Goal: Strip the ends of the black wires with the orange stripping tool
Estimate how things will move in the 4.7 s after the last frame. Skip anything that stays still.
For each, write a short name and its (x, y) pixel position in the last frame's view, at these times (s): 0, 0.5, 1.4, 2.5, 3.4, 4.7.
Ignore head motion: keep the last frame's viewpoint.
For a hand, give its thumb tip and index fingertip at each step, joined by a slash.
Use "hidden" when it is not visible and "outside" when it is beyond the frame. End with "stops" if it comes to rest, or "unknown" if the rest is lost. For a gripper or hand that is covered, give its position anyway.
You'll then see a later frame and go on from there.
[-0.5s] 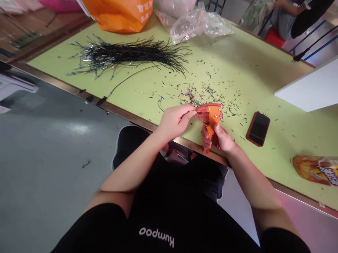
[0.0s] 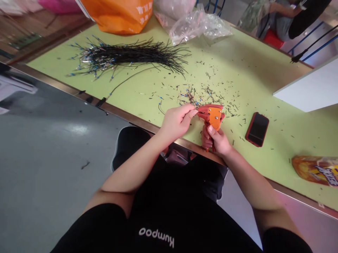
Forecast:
orange wire stripping tool: (212, 119) (240, 114) (217, 115) (217, 115) (217, 115) (225, 113)
single black wire: (162, 112) (165, 114) (170, 118) (172, 120) stops
right hand: (210, 126)/(209, 138) (248, 115)/(225, 125) (224, 121)/(207, 126) (220, 122)/(205, 128) (218, 120)/(204, 124) (235, 111)/(214, 126)

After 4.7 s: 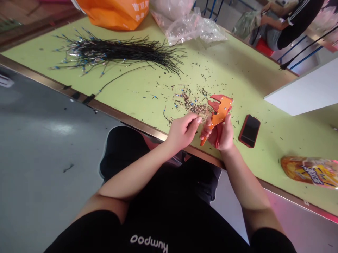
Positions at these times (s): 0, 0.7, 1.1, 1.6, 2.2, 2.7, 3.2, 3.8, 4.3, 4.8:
orange wire stripping tool: (219, 114) (208, 121) (207, 121) (207, 121) (204, 121) (206, 120) (250, 116) (214, 116) (212, 117) (216, 117)
single black wire: (167, 119) (162, 110) (163, 111) (161, 110) (156, 111) (157, 115) (154, 114) (166, 118) (169, 118) (170, 121)
left hand: (200, 119)/(197, 126) (185, 110)/(186, 110) (189, 112)/(188, 111) (186, 113)/(187, 116) (184, 116)/(185, 119) (186, 114)/(186, 119) (147, 96)/(160, 101) (197, 119)/(197, 122) (200, 120)/(199, 122) (202, 124)/(201, 127)
right hand: (229, 112)/(209, 127) (222, 120)/(200, 137) (214, 125)/(199, 139) (212, 123)/(200, 137) (206, 124)/(198, 138) (202, 126)/(203, 139) (252, 116)/(234, 129) (220, 120)/(201, 127) (216, 121)/(199, 121) (215, 122)/(204, 125)

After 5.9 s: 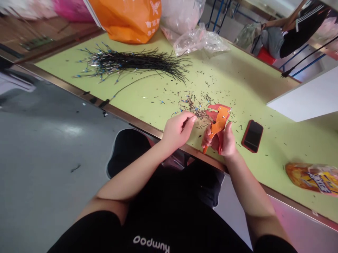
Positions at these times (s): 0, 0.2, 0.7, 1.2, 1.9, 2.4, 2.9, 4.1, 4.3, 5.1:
orange wire stripping tool: (219, 122) (212, 126) (209, 127) (209, 126) (213, 125) (223, 120) (218, 120) (217, 120) (216, 121) (212, 126)
single black wire: (186, 121) (186, 122) (194, 118) (194, 119) (190, 116) (178, 110) (207, 121) (206, 125) (205, 126) (194, 115)
left hand: (194, 117)/(194, 123) (193, 118)/(193, 124) (190, 118)/(192, 120) (188, 120)/(190, 123) (187, 116)/(188, 120) (179, 112)/(177, 114) (200, 123)/(200, 126) (200, 127)/(200, 129) (200, 127)/(200, 128) (192, 117)/(193, 119)
right hand: (232, 121)/(209, 135) (223, 126)/(203, 141) (220, 128)/(200, 141) (210, 129)/(204, 143) (220, 133)/(206, 144) (229, 125)/(208, 131) (224, 124)/(204, 130) (218, 125)/(206, 135) (216, 124)/(207, 136) (225, 128)/(203, 142)

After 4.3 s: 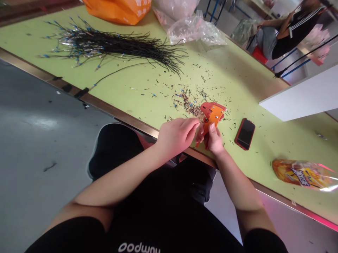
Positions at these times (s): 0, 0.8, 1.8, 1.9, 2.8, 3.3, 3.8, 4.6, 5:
orange wire stripping tool: (212, 118) (208, 123) (211, 125) (210, 128) (217, 118) (215, 118) (213, 118) stops
single black wire: (201, 123) (190, 111) (189, 114) (187, 118) (205, 118) (206, 120) (204, 120) stops
left hand: (196, 124)/(196, 125) (187, 113)/(188, 115) (195, 115)/(187, 123) (191, 115)/(183, 123) (199, 119)/(198, 121) (202, 122)/(200, 123) (200, 121)/(199, 124) (199, 123)/(197, 126) (199, 124)/(198, 127)
right hand: (212, 122)/(202, 133) (222, 126)/(198, 139) (219, 134)/(200, 145) (223, 139)/(198, 148) (221, 125)/(201, 127) (222, 125)/(201, 121) (218, 126)/(200, 121) (211, 126)/(200, 134) (211, 126)/(201, 135)

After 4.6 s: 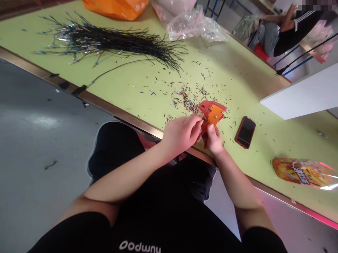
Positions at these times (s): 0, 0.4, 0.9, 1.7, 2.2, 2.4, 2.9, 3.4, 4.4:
orange wire stripping tool: (212, 117) (212, 117) (220, 117) (207, 122) (206, 122) (206, 121) (207, 121) (255, 121) (212, 117)
single black wire: (203, 119) (204, 121) (196, 117) (193, 113) (191, 112) (191, 111) (191, 111) (140, 79) (202, 119)
left hand: (199, 122)/(197, 124) (199, 123)/(198, 125) (197, 119)/(193, 124) (189, 114)/(190, 114) (186, 113)/(189, 112) (186, 113)/(188, 112) (180, 114)/(187, 113) (140, 83)/(143, 89) (197, 123)/(197, 124)
right hand: (211, 124)/(200, 132) (211, 124)/(201, 133) (230, 117)/(208, 130) (220, 125)/(195, 137) (216, 125)/(195, 137) (214, 125)/(196, 137) (204, 129)/(201, 140) (256, 123)/(232, 129) (220, 124)/(198, 125)

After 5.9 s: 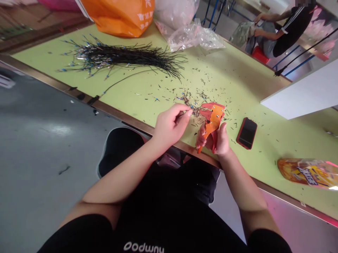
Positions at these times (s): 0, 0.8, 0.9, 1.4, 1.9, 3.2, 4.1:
single black wire: (191, 110) (196, 111) (195, 111) (192, 111) (192, 114) (197, 116) (204, 121)
left hand: (190, 113)/(191, 115) (191, 111)/(192, 115) (190, 112)/(191, 116) (189, 112)/(190, 113) (190, 114)/(192, 116) (195, 116)/(195, 118) (200, 124)/(197, 127)
right hand: (226, 121)/(204, 135) (220, 124)/(199, 136) (218, 125)/(198, 137) (217, 125)/(198, 136) (214, 126)/(200, 139) (220, 124)/(201, 128) (221, 122)/(196, 124)

